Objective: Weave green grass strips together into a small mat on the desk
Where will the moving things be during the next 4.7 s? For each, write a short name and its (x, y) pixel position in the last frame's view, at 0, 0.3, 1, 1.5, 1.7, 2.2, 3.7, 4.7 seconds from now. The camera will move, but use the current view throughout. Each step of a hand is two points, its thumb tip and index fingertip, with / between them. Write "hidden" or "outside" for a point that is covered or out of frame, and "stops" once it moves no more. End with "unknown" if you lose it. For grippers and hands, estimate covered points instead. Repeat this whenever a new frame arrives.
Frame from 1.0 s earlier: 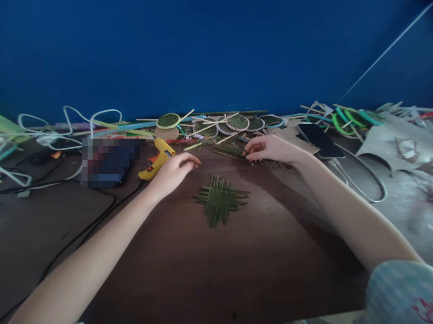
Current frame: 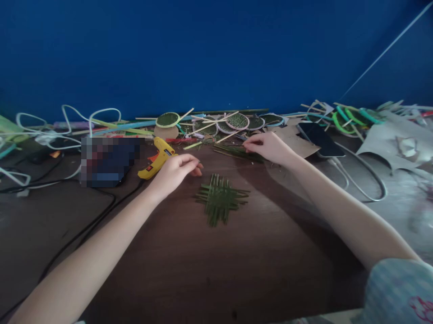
thin green grass strip: (232, 152) (229, 155) (231, 158) (231, 156) (231, 157) (232, 165) (226, 180) (228, 188)
left hand: (199, 162)/(201, 169) (201, 164)/(202, 170) (212, 181)/(210, 173) (216, 186)/(215, 175) (215, 186)/(214, 175) (214, 187)/(213, 175) (215, 188)/(214, 179) (216, 187)/(215, 184)
right hand: (245, 146)/(242, 149) (238, 154)/(235, 159) (237, 163)/(240, 166) (237, 163)/(240, 165) (237, 163)/(240, 165) (238, 171)/(241, 173) (235, 185)/(244, 190) (237, 193)/(251, 193)

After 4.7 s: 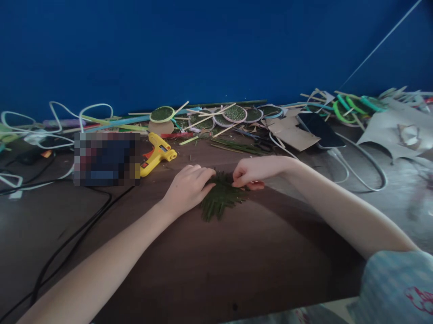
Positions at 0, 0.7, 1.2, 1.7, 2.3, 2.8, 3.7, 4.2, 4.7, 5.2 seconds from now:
thin green grass strip: (225, 183) (227, 181) (226, 174) (225, 174) hidden hidden hidden hidden hidden hidden
left hand: (213, 183)/(212, 179) (215, 189)/(212, 179) (219, 189)/(213, 180) (217, 187)/(214, 179) (211, 185)/(213, 180) (212, 184)/(212, 180) (222, 186)/(214, 183) (214, 177)/(215, 183) (210, 176)/(215, 182) (210, 177)/(211, 186)
right hand: (235, 188)/(249, 187) (239, 184)/(245, 187) (232, 175)/(244, 178) (232, 176)/(245, 178) (218, 168)/(223, 174) (217, 167)/(221, 173) (215, 159)/(218, 159) (215, 157)/(215, 161) (222, 181)/(219, 171) (221, 175)/(220, 176)

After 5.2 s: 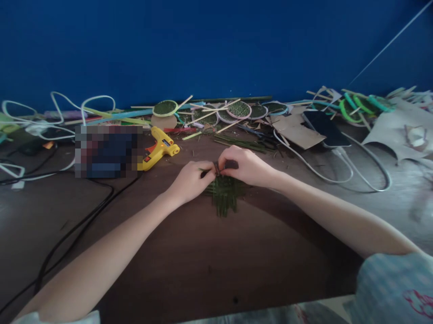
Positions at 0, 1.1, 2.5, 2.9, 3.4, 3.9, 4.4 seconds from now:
left hand: (213, 172)/(213, 182) (212, 171)/(217, 179) (216, 179)/(217, 177) (219, 177)/(220, 177) (215, 179)/(217, 173) (215, 179)/(216, 170) (214, 179)/(220, 175)
right hand: (224, 171)/(223, 171) (232, 172)/(226, 173) (226, 176)/(226, 164) (227, 144)/(233, 159) (227, 174)/(237, 175) stops

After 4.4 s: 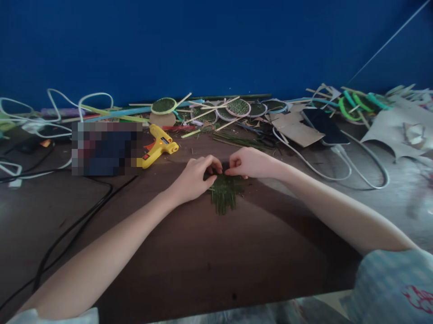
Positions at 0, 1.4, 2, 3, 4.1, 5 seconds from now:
left hand: (213, 177)/(219, 173) (218, 171)/(221, 175) (219, 174)/(219, 177) (217, 179)/(219, 172) (223, 179)/(224, 175) (221, 173)/(224, 177)
right hand: (227, 174)/(235, 175) (227, 165)/(226, 165) (226, 177)/(227, 175) (232, 174)/(238, 173) (232, 168)/(232, 162) (237, 161)/(231, 164)

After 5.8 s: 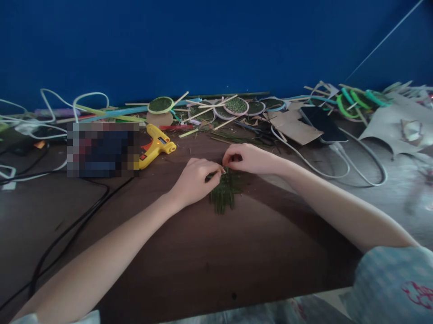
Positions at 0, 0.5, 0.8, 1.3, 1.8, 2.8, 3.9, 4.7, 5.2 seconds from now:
right hand: (233, 165)/(225, 168) (241, 164)/(225, 168) (241, 164)/(223, 165) (238, 163)/(224, 164) (234, 168)/(221, 165) (236, 171)/(222, 164) (233, 172)/(235, 171) (232, 172)/(236, 170) (237, 172)/(240, 170)

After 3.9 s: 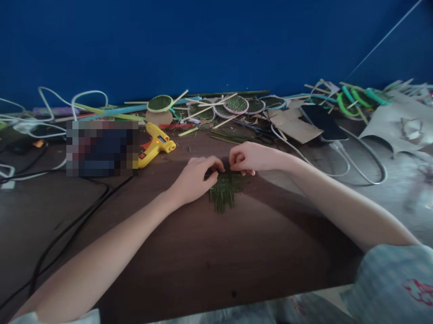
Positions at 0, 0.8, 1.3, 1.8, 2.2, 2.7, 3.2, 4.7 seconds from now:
left hand: (215, 174)/(222, 172) (215, 175)/(223, 176) (216, 174)/(225, 175) (217, 173)/(229, 172) (216, 174)/(230, 165) (217, 176)/(226, 165) (218, 175)/(229, 172) (219, 177)/(227, 172)
right hand: (233, 171)/(235, 169) (232, 171)/(236, 169) (236, 171)/(239, 168) (225, 160)/(225, 162) (226, 154)/(224, 160) (226, 163)/(224, 163) (226, 162)/(223, 164) (237, 171)/(232, 166)

